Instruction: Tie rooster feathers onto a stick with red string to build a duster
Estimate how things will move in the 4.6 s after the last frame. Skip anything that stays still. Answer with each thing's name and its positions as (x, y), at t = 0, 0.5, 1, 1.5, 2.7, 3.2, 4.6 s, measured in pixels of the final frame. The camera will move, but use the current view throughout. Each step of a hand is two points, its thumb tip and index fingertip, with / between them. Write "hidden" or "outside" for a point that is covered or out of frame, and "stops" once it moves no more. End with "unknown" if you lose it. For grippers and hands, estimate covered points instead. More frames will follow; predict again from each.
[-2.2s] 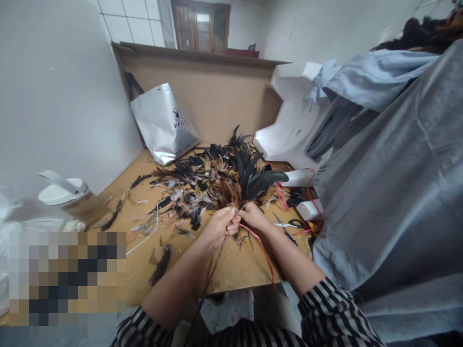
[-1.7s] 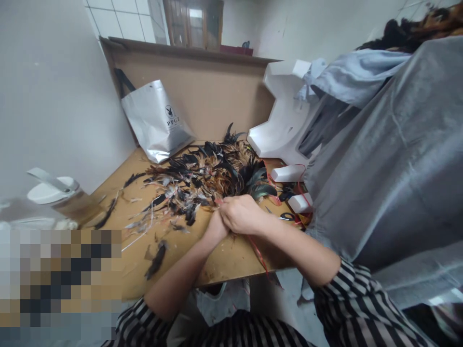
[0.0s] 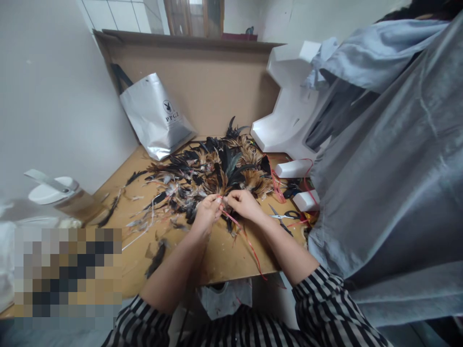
feather duster on a stick: (224, 185) (218, 183) (219, 186) (221, 188) (228, 191) (225, 192) (220, 194)
left hand: (224, 198)/(221, 198) (219, 195)/(217, 197) (219, 197)/(219, 197) (221, 198)/(220, 198) (224, 201)/(222, 200) (228, 208)/(231, 205) (223, 201)/(215, 200)
right hand: (225, 199)/(228, 208) (225, 196)/(227, 204) (222, 212)/(221, 205) (223, 206)/(221, 209) (229, 193)/(226, 197) (228, 192)/(227, 195) (222, 205)/(223, 208)

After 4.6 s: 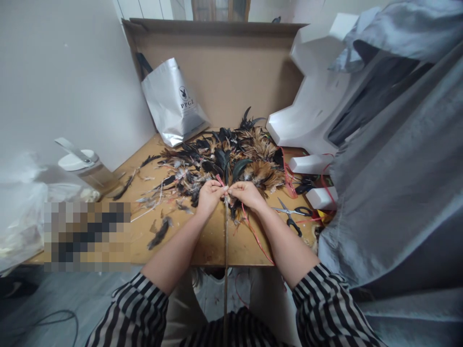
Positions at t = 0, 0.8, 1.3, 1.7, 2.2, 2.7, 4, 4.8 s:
left hand: (229, 187)/(221, 186) (226, 192)/(230, 189) (225, 189)/(229, 189) (228, 191)/(223, 183) (223, 192)/(220, 185) (224, 189)/(214, 180) (228, 193)/(228, 192) (222, 185)/(220, 185)

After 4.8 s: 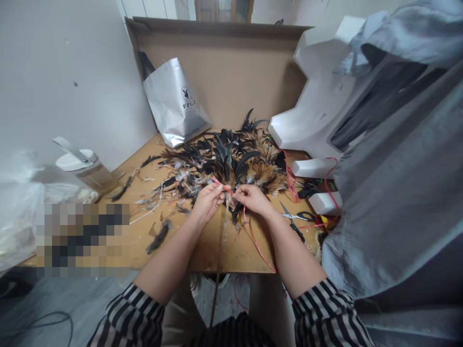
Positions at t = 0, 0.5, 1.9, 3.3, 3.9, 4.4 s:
feather duster on a stick: (228, 182) (227, 186) (234, 175) (238, 184) (235, 183) (206, 170)
red string: (246, 222) (246, 221) (258, 223) (259, 224) (258, 222) (236, 223)
left hand: (224, 188)/(222, 189) (219, 188)/(214, 190) (225, 194)/(229, 199) (230, 201)/(233, 201) (230, 201)/(231, 204) (206, 184)/(204, 185)
right hand: (234, 196)/(237, 200) (236, 199)/(241, 203) (236, 189)/(237, 195) (233, 199)/(236, 202) (232, 197)/(235, 201) (258, 179)/(257, 181)

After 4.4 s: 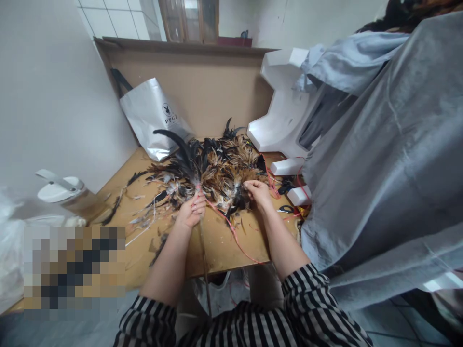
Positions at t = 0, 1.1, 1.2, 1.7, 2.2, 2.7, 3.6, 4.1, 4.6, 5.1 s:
feather duster on a stick: (198, 182) (201, 183) (202, 183) (207, 186) (208, 188) (209, 188) (203, 186) (205, 186) (209, 185) (209, 185)
red string: (230, 226) (229, 224) (229, 224) (230, 227) (229, 229) (229, 229) (233, 228) (242, 244) (239, 242) (236, 232)
brown feather tuft: (250, 179) (242, 181) (241, 181) (222, 182) (212, 186) (212, 184) hidden hidden hidden hidden
left hand: (199, 195)/(197, 195) (204, 195)/(204, 196) (204, 195)/(205, 196) (210, 197)/(211, 198) (212, 197)/(213, 199) (213, 195)/(216, 200) (207, 196)/(206, 203) (204, 196)/(205, 200) (211, 199)/(209, 198) (210, 195)/(213, 200)
right hand: (244, 184)/(243, 185) (240, 179)/(242, 180) (240, 179)/(244, 180) (224, 186)/(229, 188) (213, 192)/(217, 193) (211, 193)/(215, 196) (208, 200)/(206, 200) (211, 198)/(208, 202) (211, 196)/(209, 198) (212, 197)/(209, 198)

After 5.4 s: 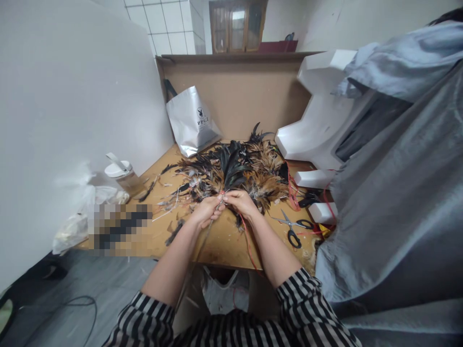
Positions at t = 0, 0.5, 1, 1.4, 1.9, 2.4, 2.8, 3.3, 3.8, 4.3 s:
feather duster on a stick: (225, 185) (226, 186) (222, 176) (219, 178) (220, 179) (223, 180) stops
red string: (244, 227) (240, 232) (243, 220) (242, 217) (245, 220) (247, 216) (249, 217) (251, 234) (250, 236) (246, 216)
brown feather tuft: hidden hidden hidden (262, 186) (265, 193) (255, 180) (232, 177) (227, 179) stops
left hand: (225, 195)/(224, 203) (227, 194)/(225, 201) (223, 186)/(222, 187) (219, 187)/(219, 186) (220, 188)/(220, 187) (222, 189)/(223, 188) (228, 190)/(228, 189) (228, 189)/(228, 190) (232, 193)/(229, 193) (230, 192)/(228, 193)
right hand: (224, 198)/(222, 197) (228, 194)/(232, 192) (236, 187)/(236, 187) (264, 188)/(263, 189) (265, 202)/(263, 199) (263, 182)/(261, 180) (241, 177)/(237, 175) (236, 180)/(230, 178) (234, 180)/(229, 178) (241, 177)/(240, 176)

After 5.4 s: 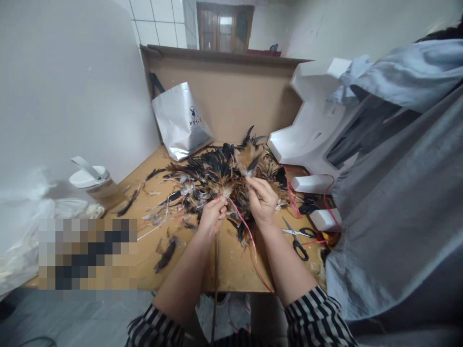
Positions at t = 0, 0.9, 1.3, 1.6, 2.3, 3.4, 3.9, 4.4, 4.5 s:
feather duster on a stick: (223, 188) (222, 190) (221, 190) (220, 190) (218, 190) (253, 232) (262, 271) (232, 229) (215, 219)
red string: (247, 227) (250, 240) (251, 248) (251, 255) (247, 234) (299, 257) (294, 267) (261, 226) (248, 235)
fluffy brown feather tuft: (248, 161) (230, 186) (227, 177) (222, 181) (219, 181) (258, 245) (268, 296) (232, 237) (206, 212)
left hand: (229, 200)/(225, 202) (230, 199)/(224, 204) (223, 197)/(224, 201) (221, 194)/(223, 203) (222, 194)/(222, 201) (233, 238)/(242, 228) (232, 283)/(251, 271) (219, 250)/(219, 253) (213, 239)/(212, 242)
right hand: (250, 189)/(245, 179) (227, 200)/(227, 202) (226, 195)/(227, 199) (222, 199)/(224, 203) (225, 201)/(224, 205) (254, 220)/(254, 225) (250, 247)/(248, 243) (246, 253)/(245, 259) (250, 274)/(245, 275)

